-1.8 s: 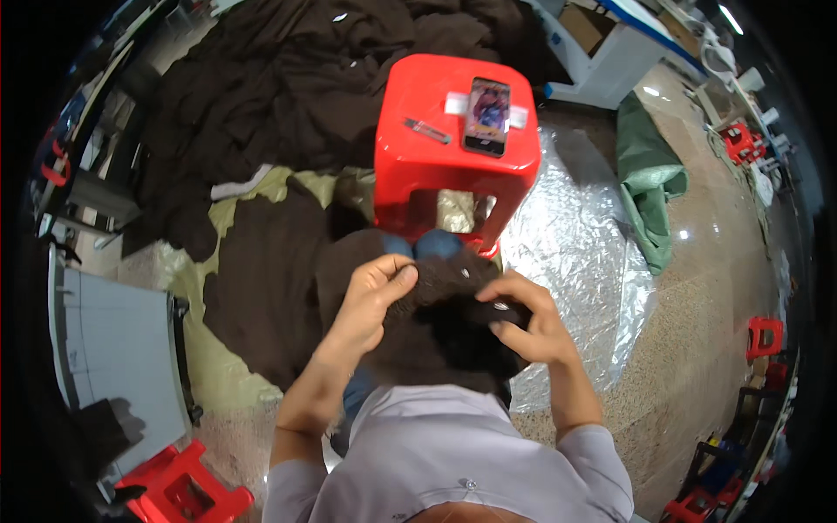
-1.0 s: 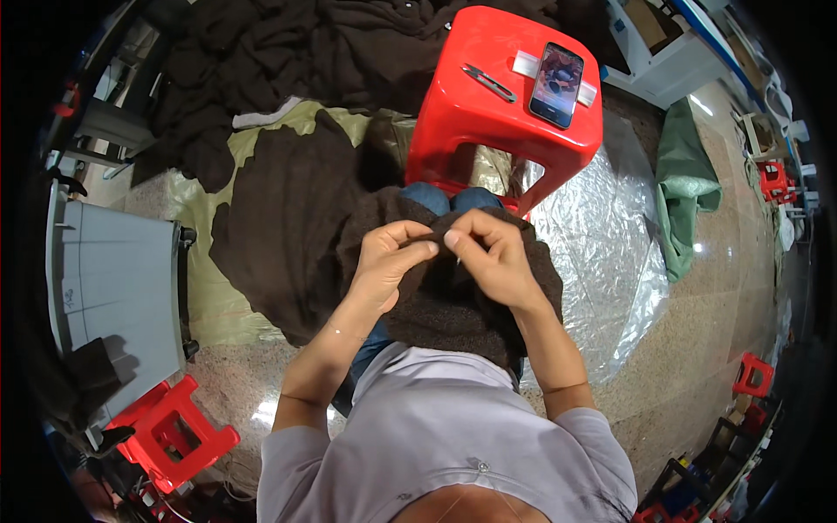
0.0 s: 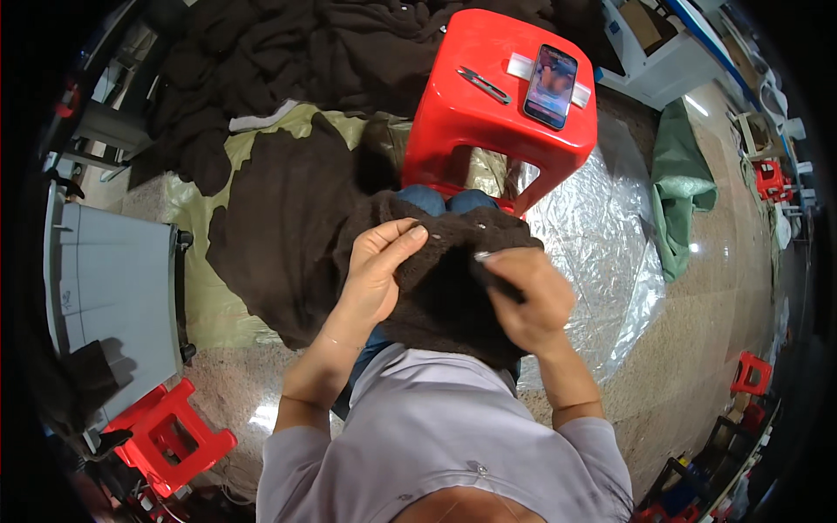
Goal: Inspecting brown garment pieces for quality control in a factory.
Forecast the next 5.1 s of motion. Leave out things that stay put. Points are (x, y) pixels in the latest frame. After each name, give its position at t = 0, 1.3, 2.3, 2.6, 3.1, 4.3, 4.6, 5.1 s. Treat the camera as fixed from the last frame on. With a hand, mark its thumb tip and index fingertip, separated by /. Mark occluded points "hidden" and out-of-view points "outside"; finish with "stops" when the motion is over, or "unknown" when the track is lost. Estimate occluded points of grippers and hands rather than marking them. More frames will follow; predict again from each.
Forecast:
brown knit cardigan: (445, 281) (446, 270) (446, 285) (444, 293) (442, 291) (461, 283) (464, 281) (452, 282)
left hand: (418, 231)/(430, 225) (425, 263)/(427, 260) (380, 255)/(389, 242) (425, 261)/(429, 254) (431, 265)/(432, 252) (375, 231)/(392, 226) (415, 236)/(425, 230) (450, 252)/(455, 247)
right hand: (497, 276)/(499, 260) (441, 276)/(453, 266) (536, 259)/(532, 238) (464, 258)/(455, 239) (440, 245)/(447, 252) (545, 258)/(549, 241) (530, 278)/(530, 255) (476, 277)/(473, 261)

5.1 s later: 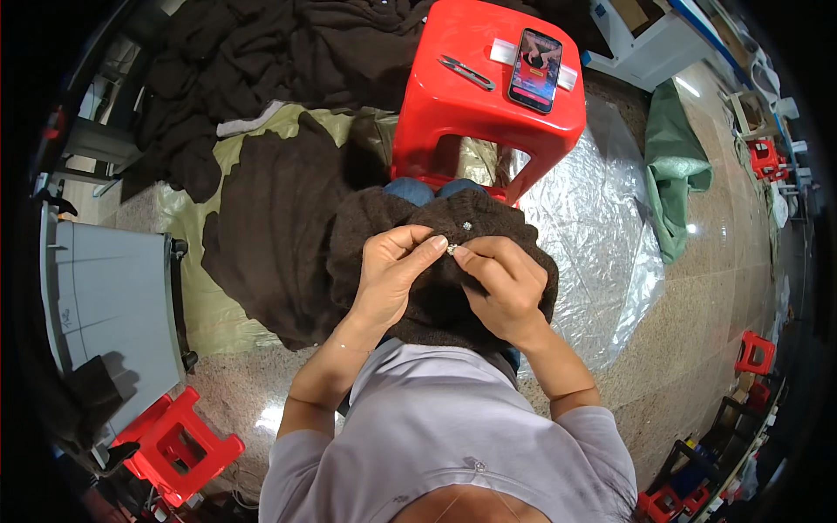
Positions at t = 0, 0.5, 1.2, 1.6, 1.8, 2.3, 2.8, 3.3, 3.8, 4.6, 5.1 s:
brown knit cardigan: (442, 275) (438, 276) (434, 264) (434, 257) (433, 267) (433, 261) (433, 257) (430, 271) (435, 270) (273, 372) outside
left hand: (438, 244)/(444, 239) (434, 266)/(436, 253) (411, 251)/(415, 249) (417, 261)/(419, 261) (406, 251)/(409, 250) (411, 257)/(418, 259) (417, 250)/(419, 244) (420, 266)/(420, 234) (412, 306)/(420, 221) (257, 437)/(199, 335) (197, 293)/(191, 275)
right hand: (467, 268)/(462, 252) (471, 275)/(458, 248) (447, 278)/(443, 256) (431, 275)/(445, 264) (437, 278)/(436, 253) (430, 282)/(441, 269) (435, 268)/(438, 253) (443, 271)/(447, 254) (488, 287)/(459, 252) (306, 392)/(279, 352) unknown

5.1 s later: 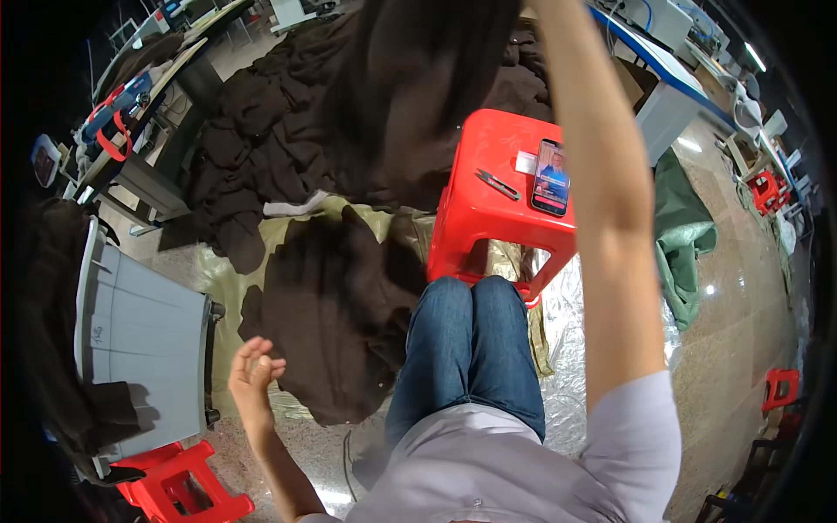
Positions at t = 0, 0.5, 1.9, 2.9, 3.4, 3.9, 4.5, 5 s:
brown knit cardigan: (333, 314) (333, 314) (382, 335) (466, 346) (471, 354) (535, 356) (507, 351) (483, 348)
left hand: (260, 354)/(253, 337) (355, 360)/(326, 347) (392, 360)/(371, 333) (408, 339)/(405, 327) (378, 339)/(372, 331) (458, 364)/(460, 355) (407, 345)/(412, 334) (426, 321)/(431, 316)
right hand: outside (518, 318)/(514, 312) (428, 296)/(416, 291) (551, 357)/(551, 352) (635, 338)/(632, 335) (651, 362)/(654, 357) (435, 399)/(436, 389) (456, 391)/(447, 378)

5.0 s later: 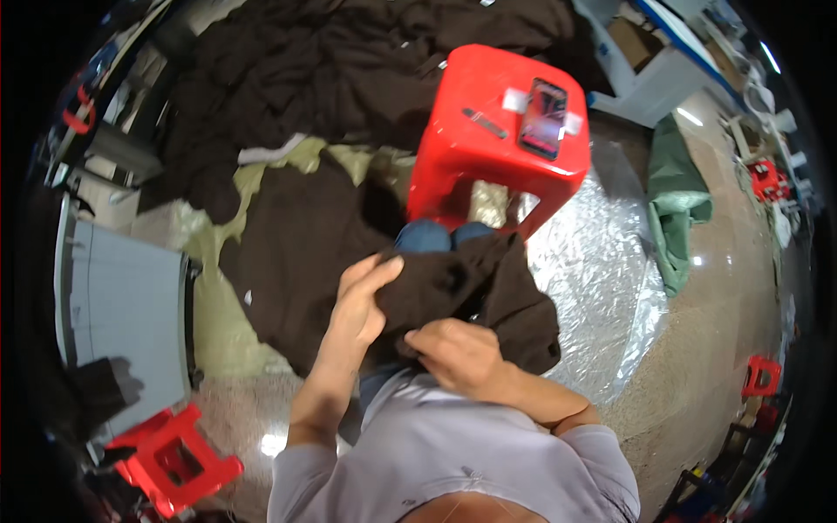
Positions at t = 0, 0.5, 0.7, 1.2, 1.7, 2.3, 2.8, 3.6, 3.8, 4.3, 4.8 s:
brown knit cardigan: (458, 301) (455, 309) (453, 310) (451, 314) (464, 309) (480, 296) (456, 308) (480, 297) stops
left hand: (394, 269)/(400, 262) (413, 283)/(419, 273) (414, 285)/(413, 272) (413, 296)/(411, 286) (418, 290)/(427, 269) (325, 308)/(331, 310) (365, 297)/(365, 294) (449, 280)/(438, 285) stops
right hand: (427, 348)/(415, 335) (437, 297)/(431, 288) (437, 295)/(430, 283) (432, 309)/(441, 298) (447, 291)/(442, 274) (404, 379)/(390, 361) (527, 231)/(528, 227) (563, 104)/(539, 82) (562, 104)/(539, 82) (580, 126)/(563, 99) (560, 103)/(541, 80)

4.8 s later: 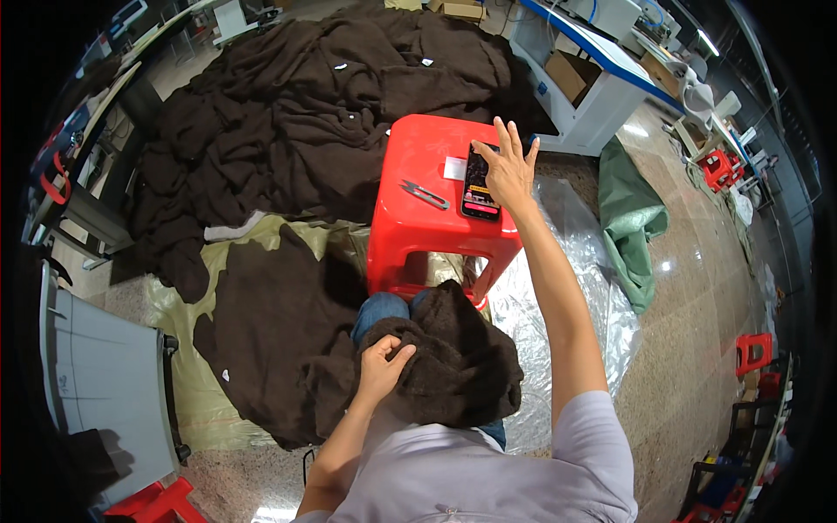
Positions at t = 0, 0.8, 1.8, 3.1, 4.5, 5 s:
brown knit cardigan: (445, 360) (445, 361) (394, 382) (454, 351) (454, 347) (421, 372)
left hand: (412, 347)/(402, 352) (412, 346)/(402, 353) (320, 355)/(310, 350) (391, 369)/(390, 359) (381, 361)/(384, 350) (343, 347)/(349, 336)
right hand: (498, 162)/(478, 142) (511, 194)/(504, 174) (423, 341)/(425, 330) (396, 366)/(407, 365) (391, 371)/(401, 364) (463, 335)/(460, 314)

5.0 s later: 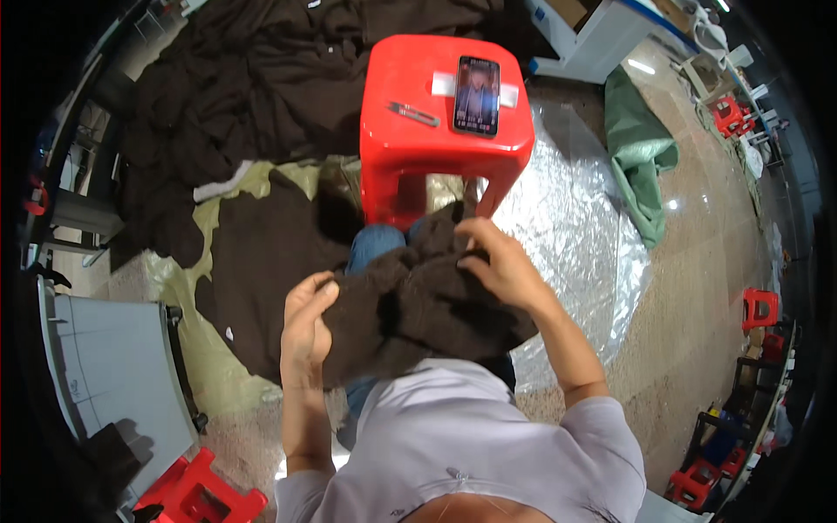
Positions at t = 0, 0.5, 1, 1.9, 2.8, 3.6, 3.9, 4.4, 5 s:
brown knit cardigan: (418, 307) (411, 301) (414, 308) (439, 290) (419, 307) (442, 285) (442, 288) (422, 303) (413, 312)
left hand: (330, 286)/(337, 274) (345, 274)/(356, 275) (394, 271)/(403, 268) (391, 306)/(391, 299) (348, 310)/(346, 311) (381, 299)/(382, 286) (374, 287)/(375, 274) (320, 283)/(331, 277) (393, 273)/(401, 271)
right hand: (463, 263)/(459, 240) (490, 257)/(489, 243) (431, 296)/(419, 289) (415, 322)/(413, 308) (452, 281)/(454, 264) (389, 303)/(401, 301) (400, 309)/(411, 301) (484, 275)/(482, 264) (434, 296)/(426, 289)

